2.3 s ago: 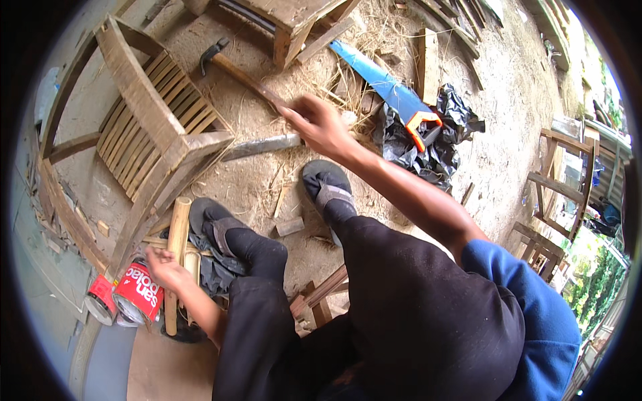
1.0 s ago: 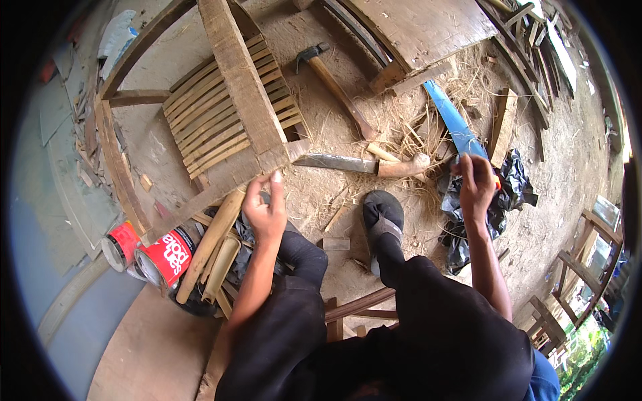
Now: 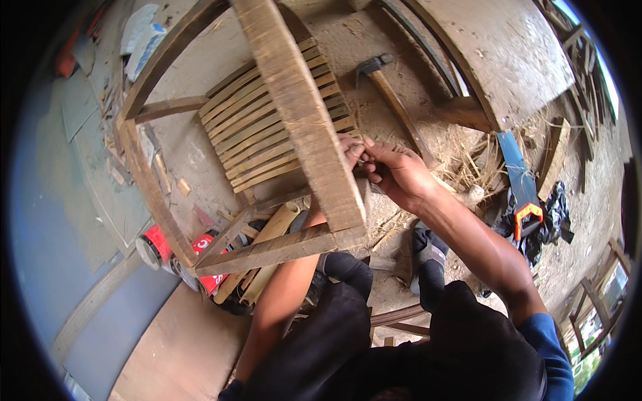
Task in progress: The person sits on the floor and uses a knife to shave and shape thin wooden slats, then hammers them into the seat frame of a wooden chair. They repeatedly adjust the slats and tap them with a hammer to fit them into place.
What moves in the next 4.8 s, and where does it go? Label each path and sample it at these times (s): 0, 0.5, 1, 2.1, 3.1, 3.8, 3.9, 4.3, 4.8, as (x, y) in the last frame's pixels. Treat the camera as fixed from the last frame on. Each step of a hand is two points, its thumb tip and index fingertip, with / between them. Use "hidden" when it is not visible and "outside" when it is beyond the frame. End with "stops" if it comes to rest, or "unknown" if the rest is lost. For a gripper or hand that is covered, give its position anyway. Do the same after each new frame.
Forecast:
claw hammer with wooden handle: (393, 103) (387, 93) (387, 97) (388, 92) (388, 166) (374, 175) stops
left hand: (360, 148)/(361, 143) (347, 144)/(348, 135) (340, 147)/(346, 138) (346, 145)/(349, 139) (344, 154)/(346, 143) (352, 159)/(349, 142) (351, 159)/(348, 143) (345, 155)/(344, 141) (348, 152)/(342, 140)
right hand: (369, 140)/(363, 150) (408, 123)/(408, 118) (411, 131)/(411, 118) (408, 124)/(412, 104) (408, 193)/(412, 170) (402, 197)/(403, 174) stops

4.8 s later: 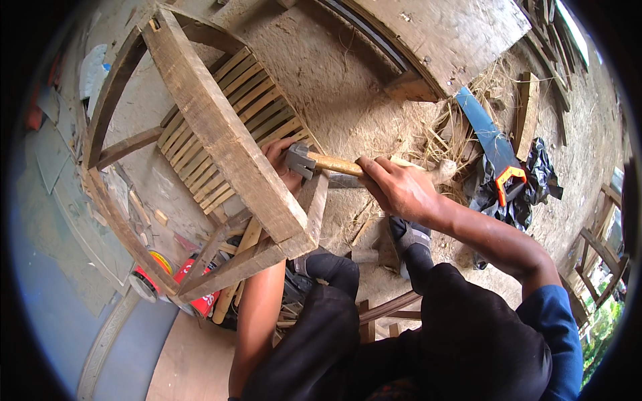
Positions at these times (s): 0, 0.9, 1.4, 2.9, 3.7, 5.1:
claw hammer with wooden handle: (335, 165) (330, 171) (332, 168) (331, 180) (335, 175) (352, 164)
right hand: (364, 185)/(362, 162) (364, 189)/(361, 166) (362, 191)/(360, 168) (360, 197)/(359, 176) (361, 191)/(361, 169) (369, 185)/(366, 161)

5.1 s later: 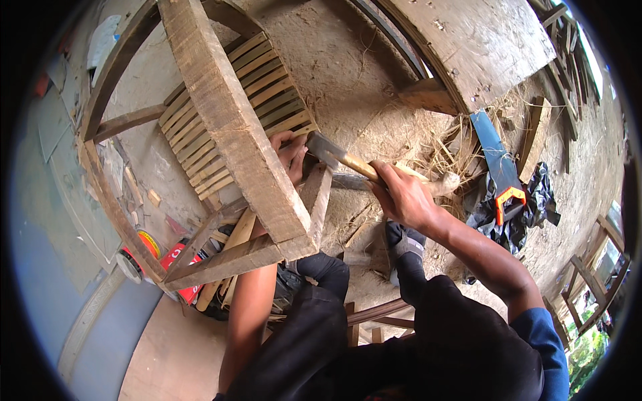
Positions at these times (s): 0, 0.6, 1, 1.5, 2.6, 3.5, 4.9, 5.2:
claw hammer with wooden handle: (356, 165) (346, 171) (340, 181) (345, 175) (358, 164) (369, 162) (360, 143) (358, 122)
left hand: (302, 157)/(302, 138) (304, 163)/(301, 136) (305, 164)/(302, 139) (305, 160)/(304, 141) (303, 158)/(300, 136) (311, 151)/(306, 143) (320, 147)/(315, 144) (321, 146)/(316, 136)
right hand: (371, 189)/(371, 164) (365, 194)/(367, 171) (360, 201)/(360, 176) (362, 198)/(364, 173) (377, 187)/(375, 169) (380, 185)/(384, 169) (394, 184)/(397, 171) (405, 179)/(391, 162)

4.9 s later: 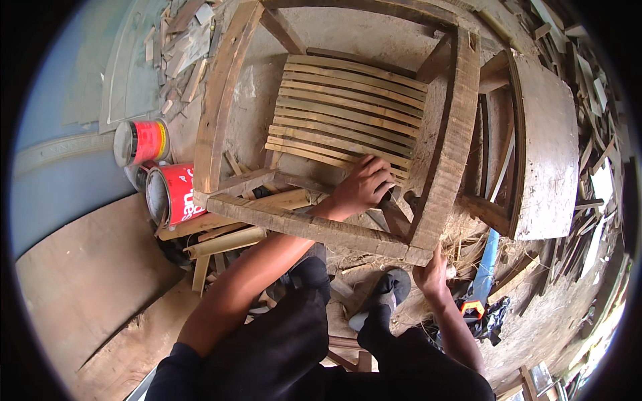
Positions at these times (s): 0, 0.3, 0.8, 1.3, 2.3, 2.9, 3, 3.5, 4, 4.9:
claw hammer with wooden handle: (414, 204) (423, 189) (428, 209) (423, 205) (421, 203) (419, 206) (430, 208) (436, 203) (425, 205) (422, 233)
wooden chair frame with slatted seat: (341, 120) (340, 117) (338, 127) (337, 124) (338, 126) (338, 128) (337, 130) (332, 130) (336, 130) (376, 108)
left hand: (392, 186)/(390, 181) (391, 185)/(394, 176) (391, 183)/(391, 173) (391, 184)/(391, 173) (389, 185)/(391, 175) (389, 184)/(391, 172) (388, 184)/(390, 172) (390, 183)/(392, 172) (389, 182)/(391, 171) (132, 168)/(172, 145)
right hand: (417, 247)/(425, 239) (426, 248)/(426, 230) (417, 257)/(425, 242) (418, 255)/(424, 237) (413, 254)/(425, 236) (405, 259)/(415, 240) (410, 256)/(419, 238) (416, 257)/(423, 239) (410, 253)/(416, 240) (405, 251)/(400, 264)

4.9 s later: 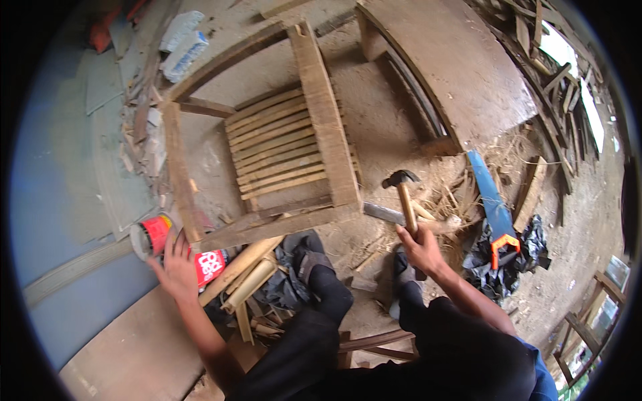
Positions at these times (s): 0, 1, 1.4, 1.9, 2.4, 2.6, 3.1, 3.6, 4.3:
claw hammer with wooden handle: (406, 204) (416, 196) (405, 182) (406, 186) (408, 189) (408, 189) (408, 189) (408, 189) (405, 183)
wooden chair frame with slatted seat: (269, 140) (269, 140) (275, 122) (281, 137) stops
left hand: (150, 253)/(174, 227) (343, 165)/(355, 154) (311, 179)/(295, 147) (354, 206)/(351, 190) (394, 252)/(395, 245) (401, 257)/(402, 250) (406, 262)/(407, 253) (402, 248)/(405, 234) (354, 211)/(356, 202)
right hand: (398, 228)/(403, 241) (406, 219)/(413, 228) (413, 205)/(420, 191) (429, 223)/(436, 212) (483, 239)/(485, 237) (484, 239)/(487, 237) (503, 239)/(506, 237) (417, 233)/(409, 231) (413, 205)/(424, 191)

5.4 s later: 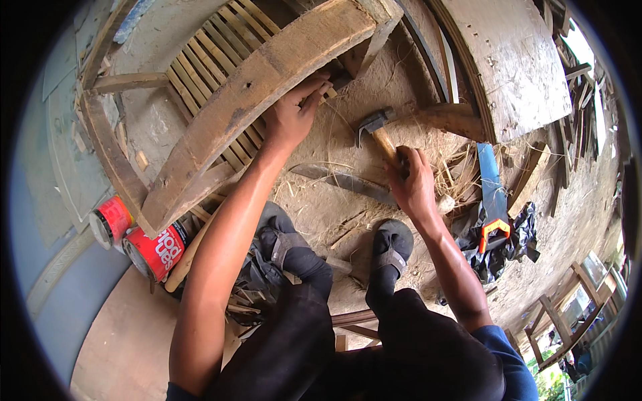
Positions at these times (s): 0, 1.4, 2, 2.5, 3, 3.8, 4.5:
claw hammer with wooden handle: (385, 143) (360, 109) (371, 106) (362, 110) (372, 107) (371, 111) (358, 109)
wooden chair frame with slatted seat: (236, 85) (236, 85) (236, 85) (236, 85) (232, 102) stops
left hand: (322, 89)/(328, 82) (324, 93)/(326, 89) (325, 94)/(328, 89) (325, 94)/(327, 89) (335, 104)/(324, 71) stops
right hand: (391, 168)/(398, 151) (366, 134)/(370, 116) (370, 135)/(376, 114) (369, 138)/(375, 115) (371, 137)/(379, 117) (368, 138)/(376, 111) (362, 132)/(370, 114)

